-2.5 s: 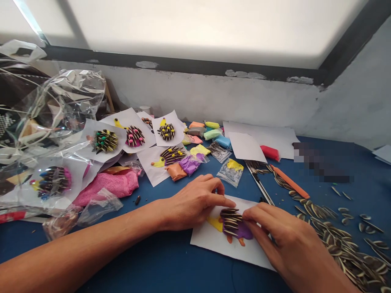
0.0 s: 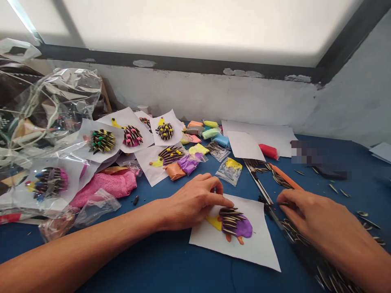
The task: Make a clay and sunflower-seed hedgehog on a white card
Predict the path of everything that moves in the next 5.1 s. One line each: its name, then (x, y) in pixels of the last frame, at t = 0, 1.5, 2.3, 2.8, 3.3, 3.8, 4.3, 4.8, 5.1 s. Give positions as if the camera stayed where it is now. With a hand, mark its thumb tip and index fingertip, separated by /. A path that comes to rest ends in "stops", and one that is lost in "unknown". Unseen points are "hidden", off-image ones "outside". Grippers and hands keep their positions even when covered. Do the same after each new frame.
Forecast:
striped sunflower seed: hidden (269, 212) (253, 214) (252, 215) (242, 212) (240, 212) (239, 213) (243, 214) (243, 214)
right hand: (281, 204)/(279, 210) (274, 208)/(273, 218) (260, 210)/(248, 214) (258, 213)/(249, 219) (251, 213)/(243, 217) (249, 213)/(240, 217) (249, 212)/(239, 220) (253, 212)/(239, 212) (290, 196)/(285, 203)

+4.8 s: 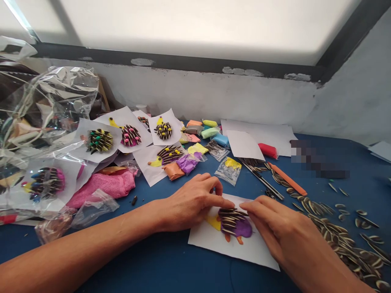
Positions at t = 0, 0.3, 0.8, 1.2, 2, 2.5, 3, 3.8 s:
striped sunflower seed: hidden hidden hidden hidden (260, 213) (258, 221) stops
right hand: (253, 212)/(238, 211) (290, 196)/(285, 203) (291, 210)/(307, 227) (283, 200)/(286, 209) (264, 211)/(263, 218) (260, 219)/(258, 225) (266, 222)/(263, 227) (265, 215)/(259, 223)

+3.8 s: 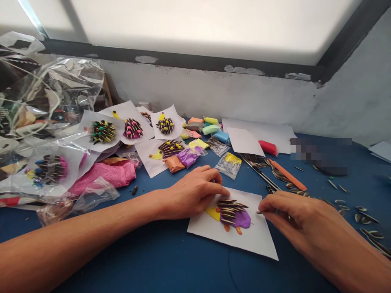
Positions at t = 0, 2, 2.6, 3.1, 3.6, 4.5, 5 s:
striped sunflower seed: (260, 213) (261, 214) (259, 217) (249, 209) (245, 208) stops
right hand: (265, 205)/(259, 214) (262, 210)/(258, 214) (264, 212)/(263, 221) (260, 204)/(253, 212) (253, 208)/(245, 213) (250, 212)/(246, 221) (282, 199)/(279, 210)

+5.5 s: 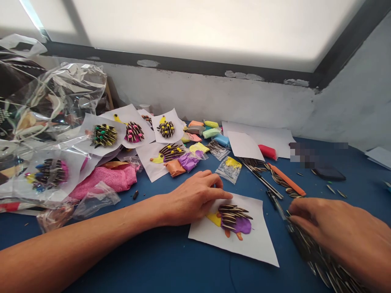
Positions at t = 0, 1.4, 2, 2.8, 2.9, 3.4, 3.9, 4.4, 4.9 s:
striped sunflower seed: hidden (246, 223) (242, 218) stops

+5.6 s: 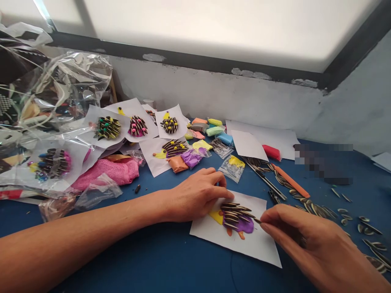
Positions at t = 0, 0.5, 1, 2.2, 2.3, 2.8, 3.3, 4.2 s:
striped sunflower seed: (257, 221) (251, 219) (250, 217) (247, 218) (250, 221) stops
right hand: (261, 222)/(258, 228) (257, 223)/(253, 224) (256, 220)/(250, 222) (256, 220)/(247, 227) (263, 218)/(256, 222) (298, 212)/(292, 217) unknown

